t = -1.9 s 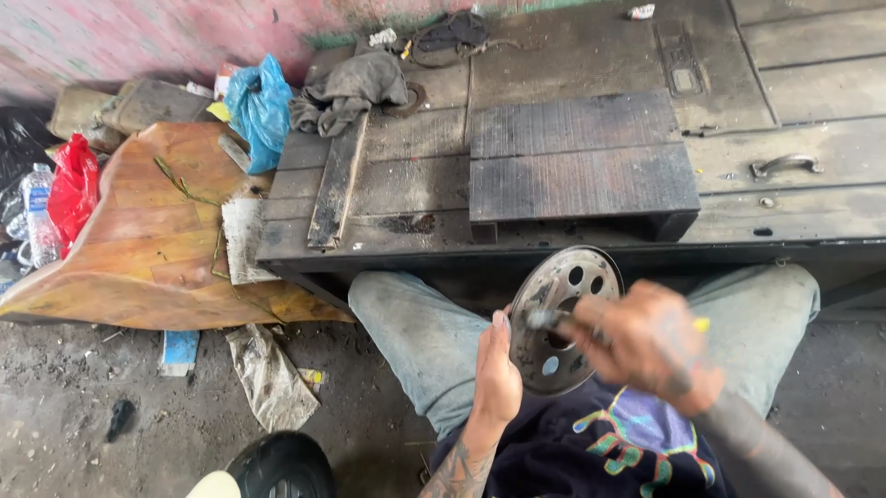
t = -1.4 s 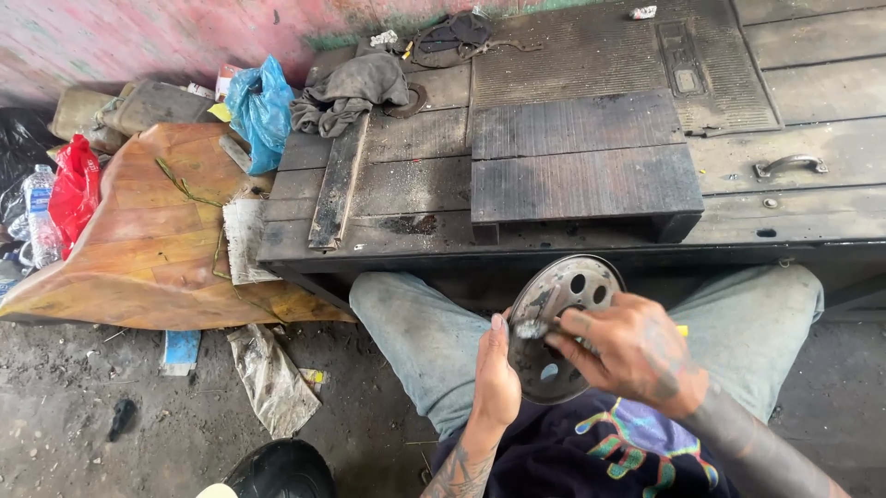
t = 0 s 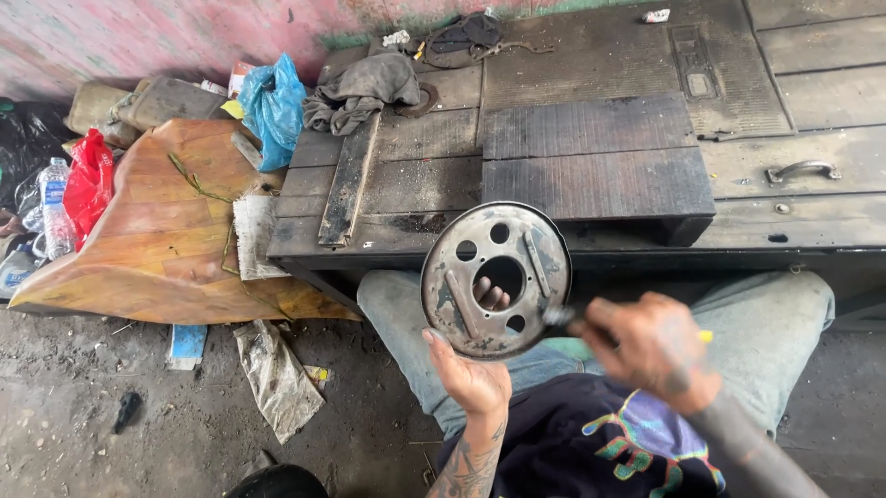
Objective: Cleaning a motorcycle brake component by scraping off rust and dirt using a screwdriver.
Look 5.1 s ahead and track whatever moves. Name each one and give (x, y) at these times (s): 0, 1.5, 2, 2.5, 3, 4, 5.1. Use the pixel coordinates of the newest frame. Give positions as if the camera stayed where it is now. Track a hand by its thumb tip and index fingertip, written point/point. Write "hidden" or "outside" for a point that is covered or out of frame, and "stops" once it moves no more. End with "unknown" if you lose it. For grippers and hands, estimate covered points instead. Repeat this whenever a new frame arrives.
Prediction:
round metal brake backing plate: (496, 281) (580, 322) (593, 334) (584, 333) (580, 336) (568, 315) (571, 311)
small yellow-handled wire brush: (620, 326) (648, 262) (625, 302) (652, 304) (656, 291) (629, 301) (608, 343)
left hand: (426, 336)/(443, 290) (505, 313)/(562, 311) (518, 320)/(559, 299) (526, 323)/(578, 326) (517, 324)/(576, 323) (510, 312)/(548, 293) (507, 314)/(551, 305)
right hand: (573, 330)/(603, 333) (591, 267)/(617, 268) (579, 323)/(602, 318) (591, 313)/(615, 317) (599, 296)/(618, 295) (586, 296)/(617, 312) (567, 346)/(596, 350)

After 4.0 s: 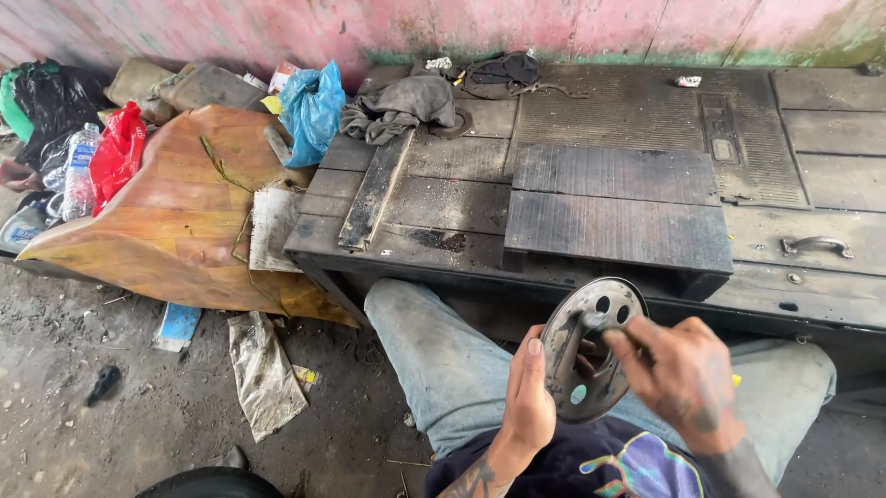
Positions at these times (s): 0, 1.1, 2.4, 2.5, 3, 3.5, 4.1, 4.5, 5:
round metal brake backing plate: (592, 350) (595, 347) (609, 356) (609, 354) (601, 350) (606, 348) (608, 352) (614, 352) (613, 359)
small yellow-handled wire brush: (651, 346) (624, 384) (635, 371) (638, 372) (635, 372) (630, 378) (654, 363) (647, 382) (685, 339)
left hand: (535, 338)/(573, 326) (532, 340)/(574, 338) (544, 344)/(587, 341) (543, 344)/(586, 345) (538, 345)/(574, 334) (540, 343)/(583, 340) (550, 345)/(588, 351) (552, 346)/(593, 343) (555, 343)/(597, 356)
right hand: (608, 334)/(637, 355) (583, 381)/(610, 390) (596, 367)/(624, 381) (600, 366)/(630, 382) (597, 368)/(625, 380) (590, 377)/(613, 388) (622, 349)/(648, 367) (606, 378)/(634, 392) (646, 325)/(673, 345)

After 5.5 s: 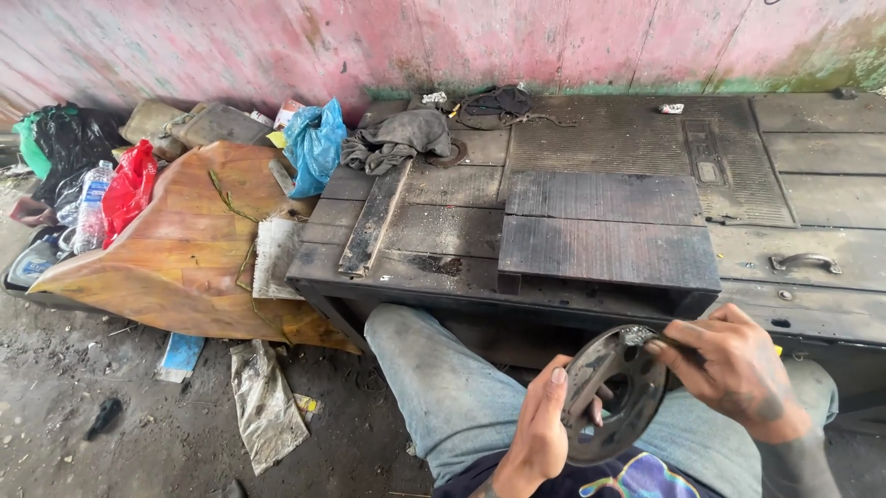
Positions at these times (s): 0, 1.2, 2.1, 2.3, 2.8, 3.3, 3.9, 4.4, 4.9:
round metal brake backing plate: (611, 394) (607, 360) (596, 354) (599, 358) (605, 367) (602, 365) (599, 372) (601, 359) (601, 359)
small yellow-handled wire brush: (695, 346) (639, 369) (653, 351) (655, 351) (640, 356) (668, 317) (633, 339) (622, 364) (629, 372)
left hand: (560, 365)/(602, 383) (528, 341)/(567, 330) (509, 337)/(572, 336) (517, 337)/(578, 335) (530, 333)/(588, 341) (535, 333)/(590, 349) (537, 340)/(597, 346) (521, 338)/(567, 330) (520, 336)/(570, 328)
right hand: (651, 347)/(677, 356) (589, 363)/(620, 377) (605, 347)/(631, 353) (609, 344)/(632, 339) (594, 363)/(617, 366) (607, 325)/(626, 331) (585, 356)/(610, 357) (587, 366)/(615, 374) (589, 375)/(619, 380)

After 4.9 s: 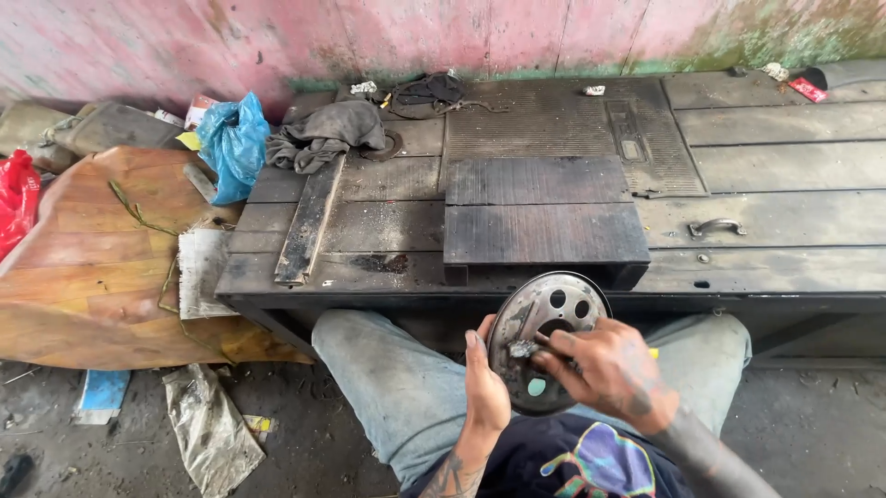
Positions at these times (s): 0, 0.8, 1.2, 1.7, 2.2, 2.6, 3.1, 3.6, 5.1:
round metal brake backing plate: (548, 343) (543, 339) (545, 337) (540, 327) (512, 305) (489, 303) (484, 307) (478, 308) (507, 324)
small yellow-handled wire brush: (576, 351) (563, 351) (569, 342) (573, 350) (589, 356) (561, 365) (566, 370) (560, 375) (597, 306)
left hand: (469, 330)/(517, 315) (459, 333)/(494, 311) (455, 337)/(487, 311) (462, 323)/(505, 307) (435, 331)/(490, 303) (413, 358)/(463, 311) (411, 359)/(456, 315) (411, 361)/(446, 318) (445, 364)/(481, 333)
right hand: (538, 359)/(567, 360) (524, 359)/(551, 361) (530, 343)/(563, 352) (527, 355)/(559, 360) (554, 347)/(579, 359) (527, 368)/(547, 368) (529, 381)/(558, 382) (520, 387)/(548, 383) (569, 292)/(599, 310)

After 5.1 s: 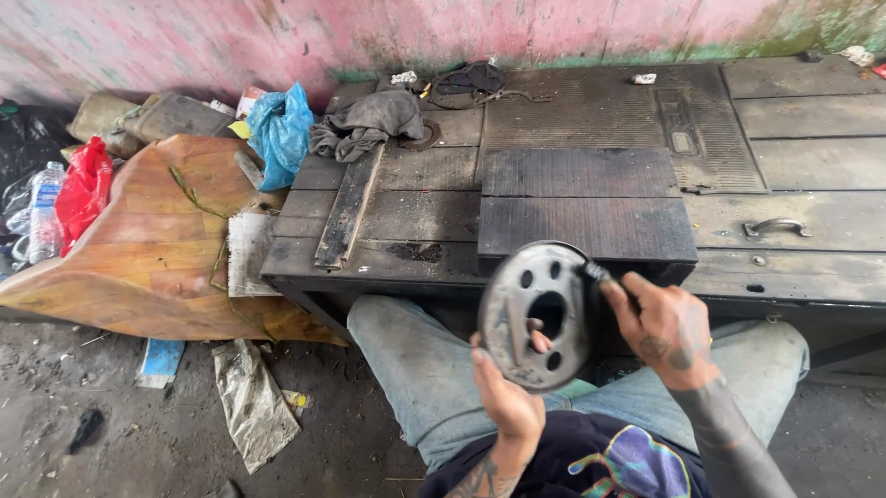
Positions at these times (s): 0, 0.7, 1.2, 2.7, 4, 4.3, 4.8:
round metal brake backing plate: (541, 317) (579, 336) (581, 341) (597, 348) (602, 349) stops
small yellow-handled wire brush: (637, 303) (611, 325) (634, 292) (649, 308) (657, 304) (654, 310) (657, 312)
left hand: (477, 353)/(514, 324) (520, 345)/(554, 339) (539, 342)/(571, 340) (539, 341)/(588, 343) (536, 342)/(596, 343) stops
right hand: (607, 288)/(639, 307) (572, 333)/(591, 330) (596, 306)/(610, 311) (597, 332)/(624, 317) (616, 314)/(643, 307) (611, 322)/(637, 309) (610, 323)/(635, 313)

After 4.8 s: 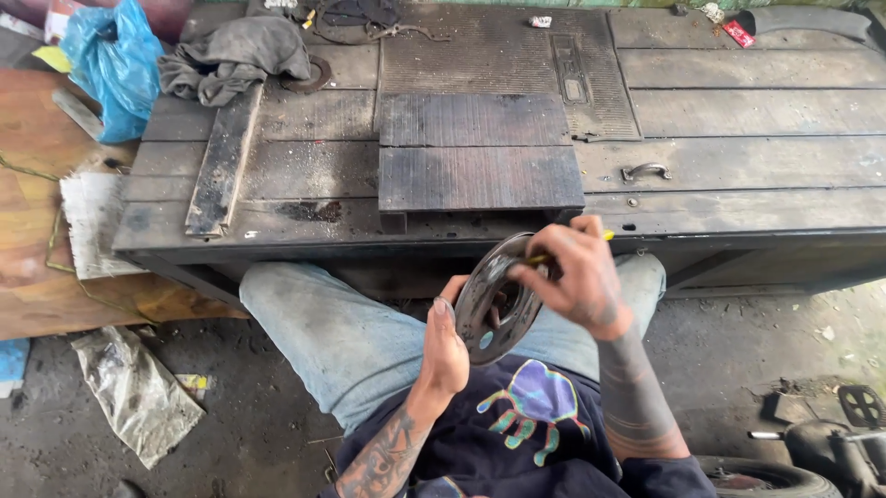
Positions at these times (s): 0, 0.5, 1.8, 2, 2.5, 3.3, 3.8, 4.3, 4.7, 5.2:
round metal brake backing plate: (501, 299) (502, 295) (501, 303) (498, 303) (496, 304) (505, 305) (505, 307) (504, 305) (501, 302) (489, 269)
small yellow-handled wire brush: (548, 256) (534, 273) (524, 289) (566, 257) (562, 256) (559, 266) (549, 283) (536, 299) (560, 267) (553, 245)
left hand: (436, 299)/(497, 291) (434, 297)/(492, 284) (441, 294)/(493, 293) (443, 299)/(492, 296) (434, 299)/(489, 293) (442, 294)/(497, 298) (438, 294)/(492, 297) (440, 294)/(494, 288) (439, 294)/(490, 293) (431, 261)/(473, 264)
right hand: (507, 270)/(529, 258) (490, 299)/(511, 277) (489, 312)/(513, 293) (522, 275)/(541, 259) (528, 267)/(556, 255) (523, 278)/(547, 270) (505, 298)/(532, 288) (497, 313)/(526, 320) (526, 268)/(551, 279) (526, 236)/(558, 254)

